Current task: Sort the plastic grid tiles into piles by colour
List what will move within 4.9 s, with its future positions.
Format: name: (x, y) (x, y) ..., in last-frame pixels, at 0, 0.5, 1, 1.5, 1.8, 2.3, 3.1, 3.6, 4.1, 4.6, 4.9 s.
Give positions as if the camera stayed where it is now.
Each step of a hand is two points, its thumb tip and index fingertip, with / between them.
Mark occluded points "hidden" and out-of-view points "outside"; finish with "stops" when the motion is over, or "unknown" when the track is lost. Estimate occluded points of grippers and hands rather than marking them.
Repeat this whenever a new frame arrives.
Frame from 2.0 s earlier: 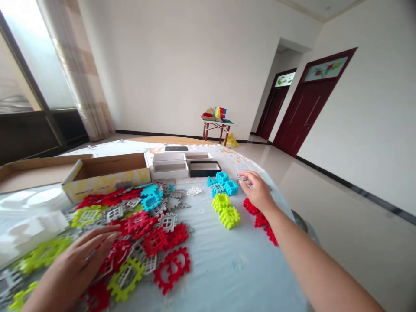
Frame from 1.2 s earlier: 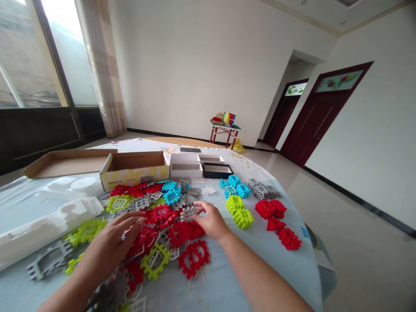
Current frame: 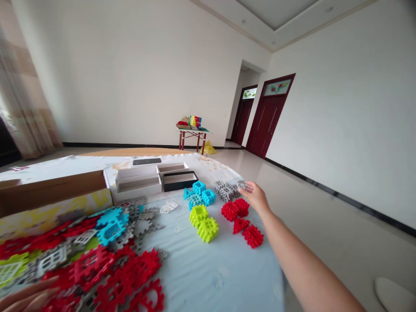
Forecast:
large red tile with two openings: (146, 301) (146, 301) (146, 301) (146, 301) (146, 301) outside outside outside stops
lime square frame tile: outside outside outside outside outside outside outside outside outside outside (149, 302)
solid grey square tile: hidden hidden hidden hidden hidden hidden outside outside (86, 304) stops
right hand: (240, 189)/(245, 183) (246, 185)/(249, 184) (207, 199)/(205, 195) (138, 233)/(135, 223) (130, 236)/(128, 230) (143, 275)/(138, 256) outside outside/(115, 294) unknown

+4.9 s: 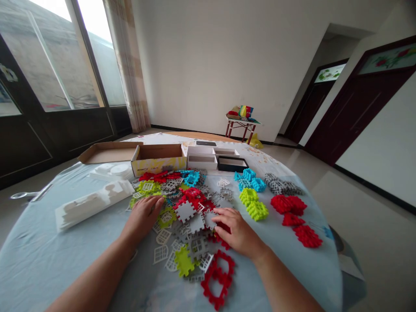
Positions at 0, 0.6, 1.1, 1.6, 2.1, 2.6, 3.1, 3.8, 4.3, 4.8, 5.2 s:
white window piece: (163, 236) (163, 236) (167, 242) (170, 248) (174, 254) (187, 218) (225, 178) (221, 183) stops
white window piece: (161, 253) (161, 253) (161, 253) (161, 253) (161, 253) (161, 253) (161, 253) (161, 253) (159, 268) (170, 247) (130, 251)
lime square frame tile: (211, 231) (220, 228) stops
solid lime tile: (184, 261) (181, 264) (190, 268) (198, 272) stops
left hand: (164, 202)/(166, 200) (157, 202)/(157, 203) (153, 199)/(155, 202) (151, 198)/(153, 201) (151, 197)/(154, 198) (153, 199)/(155, 198) (155, 200)/(158, 198) (157, 199)/(160, 200) (152, 199)/(155, 198) (139, 194)/(143, 194) (120, 190)/(126, 191)
right hand: (218, 228)/(210, 221) (179, 258)/(170, 248) (158, 271)/(160, 250) (164, 257)/(156, 248) (175, 259)/(170, 253) (189, 215)/(187, 214) (228, 173)/(227, 173) (203, 199)/(200, 195) (156, 284)/(162, 260) (172, 250)/(168, 237) (127, 261)/(126, 248)

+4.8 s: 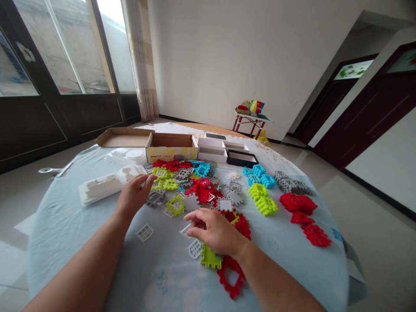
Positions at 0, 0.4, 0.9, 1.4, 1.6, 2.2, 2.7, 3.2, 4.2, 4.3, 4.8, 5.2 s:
white window piece: (186, 229) (146, 229) (183, 192) (231, 175) (231, 175) (231, 175) hidden hidden hidden hidden hidden hidden
white window piece: (145, 232) (145, 235) (183, 192) (231, 175) (231, 175) (231, 175) hidden hidden hidden hidden hidden hidden
white window piece: (169, 212) (169, 212) (169, 212) (169, 212) (169, 212) (169, 212) (169, 212) (179, 204) (197, 180) (210, 176) (232, 174) (232, 174)
lime arched frame tile: (176, 205) (176, 205) (176, 205) (176, 205) (176, 205) (175, 193) (175, 187) stops
left hand: (155, 178)/(157, 179) (138, 173)/(142, 175) (148, 176)/(149, 178) (157, 181)/(158, 183) (165, 186)/(165, 186) (176, 201)/(179, 197) (176, 210)/(172, 208) (182, 200)/(180, 203) (206, 175)/(199, 176) (215, 172)/(207, 175) (234, 166)/(230, 168) (244, 193)/(239, 190)
right hand: (188, 232)/(184, 220) (145, 237)/(143, 226) (185, 193)/(186, 192) (237, 167)/(237, 163) (237, 177)/(236, 173) (241, 207)/(235, 204) (243, 207)/(237, 204) (244, 206)/(238, 204) (247, 205)/(240, 203) (247, 205)/(240, 203) (250, 201)/(244, 201) (251, 202)/(244, 199)

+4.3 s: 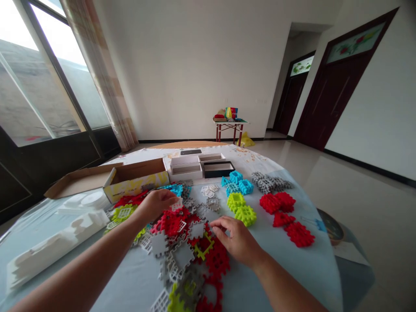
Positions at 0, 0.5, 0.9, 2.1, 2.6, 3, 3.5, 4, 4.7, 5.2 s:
white window piece: (176, 204) (207, 191) (207, 191) (207, 191) hidden hidden hidden hidden hidden hidden
white window piece: hidden hidden hidden hidden hidden hidden (179, 192) (207, 189) stops
left hand: (180, 199)/(175, 202) (206, 182)/(204, 185) (219, 211)/(217, 208) (140, 254)/(147, 245) (148, 242)/(149, 238) (140, 237)/(141, 238) (179, 191)/(176, 198) unknown

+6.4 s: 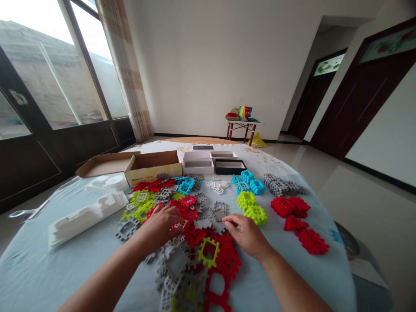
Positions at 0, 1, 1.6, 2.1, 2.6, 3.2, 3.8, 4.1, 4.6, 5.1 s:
white window piece: (179, 226) (176, 230) (171, 226) (170, 229) (169, 222) (216, 183) (216, 183) hidden hidden hidden
white window piece: hidden hidden (165, 241) (165, 241) (165, 241) (165, 241) (165, 241) (162, 243) (159, 234) (193, 199)
left hand: (186, 230)/(187, 229) (179, 238)/(182, 234) (177, 230)/(177, 223) (170, 232)/(174, 234) (172, 224)/(171, 228) (213, 172)/(209, 172) (174, 210)/(171, 216) (168, 240)/(167, 239) (165, 237)/(171, 238) (196, 196)/(193, 198)

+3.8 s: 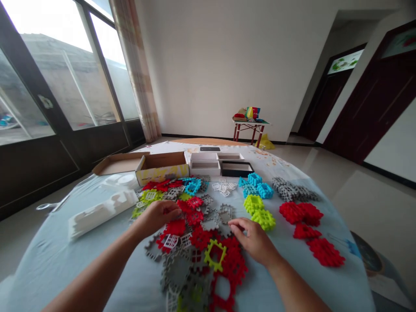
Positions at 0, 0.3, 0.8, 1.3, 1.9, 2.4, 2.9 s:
white window piece: (171, 242) (170, 242) (167, 233) (199, 201) (222, 187) stops
left hand: (181, 211)/(178, 216) (175, 240)/(175, 238) (173, 236)/(178, 238) (203, 197)/(200, 199) (201, 188)/(199, 191) (158, 203)/(159, 201) (156, 205)/(157, 202)
right hand: (232, 226)/(227, 225) (233, 226)/(228, 224) (233, 226)/(228, 225) (233, 225)/(228, 224) (232, 227)/(226, 226) (225, 232)/(218, 227) (213, 229)/(207, 226)

